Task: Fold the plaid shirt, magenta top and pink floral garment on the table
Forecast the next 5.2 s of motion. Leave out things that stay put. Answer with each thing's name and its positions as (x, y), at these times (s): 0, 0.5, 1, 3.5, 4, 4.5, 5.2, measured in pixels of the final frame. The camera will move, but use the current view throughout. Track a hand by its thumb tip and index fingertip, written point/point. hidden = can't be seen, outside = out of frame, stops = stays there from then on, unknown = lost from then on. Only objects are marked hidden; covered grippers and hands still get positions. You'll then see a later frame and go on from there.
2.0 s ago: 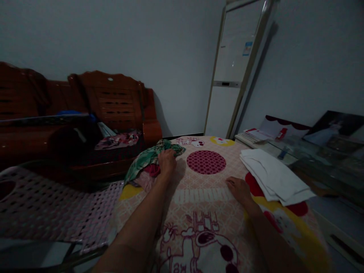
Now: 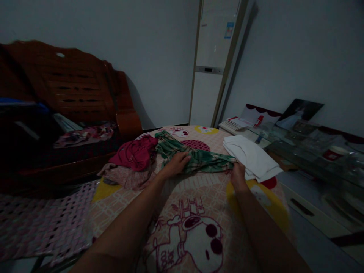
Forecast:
green plaid shirt: (192, 158) (191, 159) (186, 161) (199, 160) (194, 162) (199, 177) (191, 152)
left hand: (191, 158)/(187, 164) (199, 185)/(203, 174) (169, 147)/(169, 147) (174, 160)/(177, 158) (171, 168)/(173, 166) (184, 179)/(185, 178) (167, 152)/(167, 148)
right hand: (232, 161)/(230, 160) (234, 156)/(230, 160) (214, 172)/(213, 170) (231, 159)/(230, 159) (221, 174)/(224, 175) unknown

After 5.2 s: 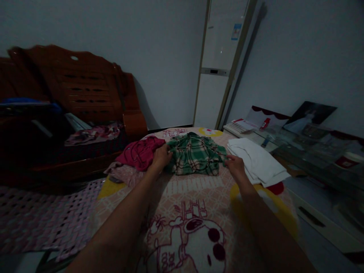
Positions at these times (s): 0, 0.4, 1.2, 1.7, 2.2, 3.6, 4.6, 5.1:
left hand: (171, 153)/(171, 149) (179, 174)/(176, 171) (172, 151)/(169, 151) (188, 170)/(191, 165) (188, 162)/(186, 164) (184, 152)/(184, 151) (179, 155)/(179, 155) (170, 169)/(174, 165)
right hand: (225, 161)/(224, 157) (214, 168)/(218, 174) (230, 157)/(229, 157) (225, 165)/(225, 153) (234, 159)/(235, 158) (216, 166)/(213, 167) (218, 166)/(217, 168) (208, 171)/(205, 170)

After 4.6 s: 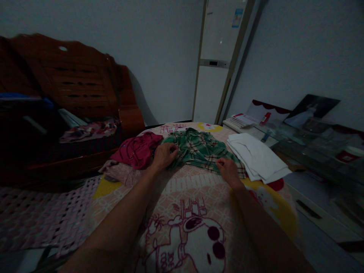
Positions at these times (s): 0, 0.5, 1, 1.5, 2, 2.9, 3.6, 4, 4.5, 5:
green plaid shirt: (199, 150) (198, 150) (198, 149) (197, 161) (196, 165) (195, 165) (196, 166) (197, 165) (194, 163) (192, 164)
left hand: (177, 151)/(178, 151) (168, 166)/(173, 162) (169, 143)/(167, 144) (167, 159)/(162, 164) (176, 168)/(177, 163) (180, 170)/(178, 170) (164, 155)/(166, 152) (170, 147)/(171, 139) (160, 133)/(162, 126) unknown
right hand: (217, 162)/(216, 164) (207, 167)/(204, 167) (206, 166)/(203, 167) (207, 195)/(206, 197) (212, 167)/(211, 165) (218, 172)/(218, 174) (197, 192)/(195, 191) (195, 191)/(192, 192) (195, 191)/(191, 191) (194, 187)/(191, 185)

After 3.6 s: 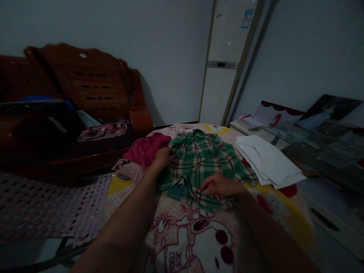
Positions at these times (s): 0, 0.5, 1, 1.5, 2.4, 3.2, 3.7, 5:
green plaid shirt: (203, 167) (204, 166) (201, 164) (200, 165) (197, 166) stops
left hand: (172, 156)/(173, 152) (178, 147)/(179, 140) (168, 133)/(171, 127) unknown
right hand: (204, 193)/(202, 192) (203, 193)/(199, 193) (202, 192)/(198, 192) (202, 188)/(198, 187) (209, 174)/(207, 174) (246, 162)/(243, 160) (242, 165)/(241, 165) (237, 142)/(235, 144)

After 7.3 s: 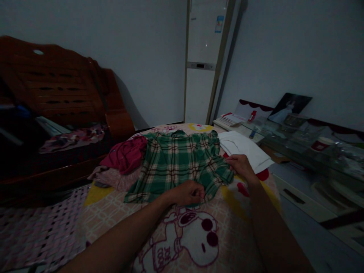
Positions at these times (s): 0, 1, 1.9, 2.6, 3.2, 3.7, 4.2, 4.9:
green plaid shirt: (181, 163) (186, 165) (186, 166) (189, 166) (191, 168) (191, 170) (189, 168) (193, 168)
left hand: (201, 202)/(202, 202) (201, 210)/(204, 209) (199, 210)/(201, 203) (205, 219)/(206, 217) (209, 221)/(218, 219) (210, 222)/(219, 220) (211, 223)/(220, 221) (209, 207)/(211, 204)
right hand: (227, 161)/(225, 162) (256, 153)/(257, 154) (252, 161)/(248, 160) (264, 160)/(260, 158) (231, 148)/(229, 149) (216, 146)/(217, 144) unknown

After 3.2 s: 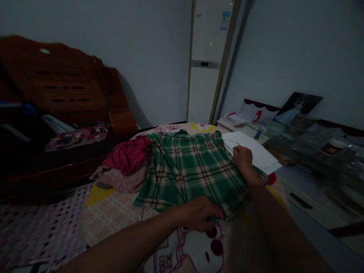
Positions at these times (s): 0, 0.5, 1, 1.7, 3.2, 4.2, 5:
left hand: (213, 227)/(223, 225) (214, 228)/(224, 226) (215, 229)/(224, 227) (214, 212)/(215, 209) (155, 170)/(156, 166) (139, 209)/(151, 188) (146, 206)/(151, 197)
right hand: (236, 150)/(234, 151) (220, 147)/(221, 145) unknown

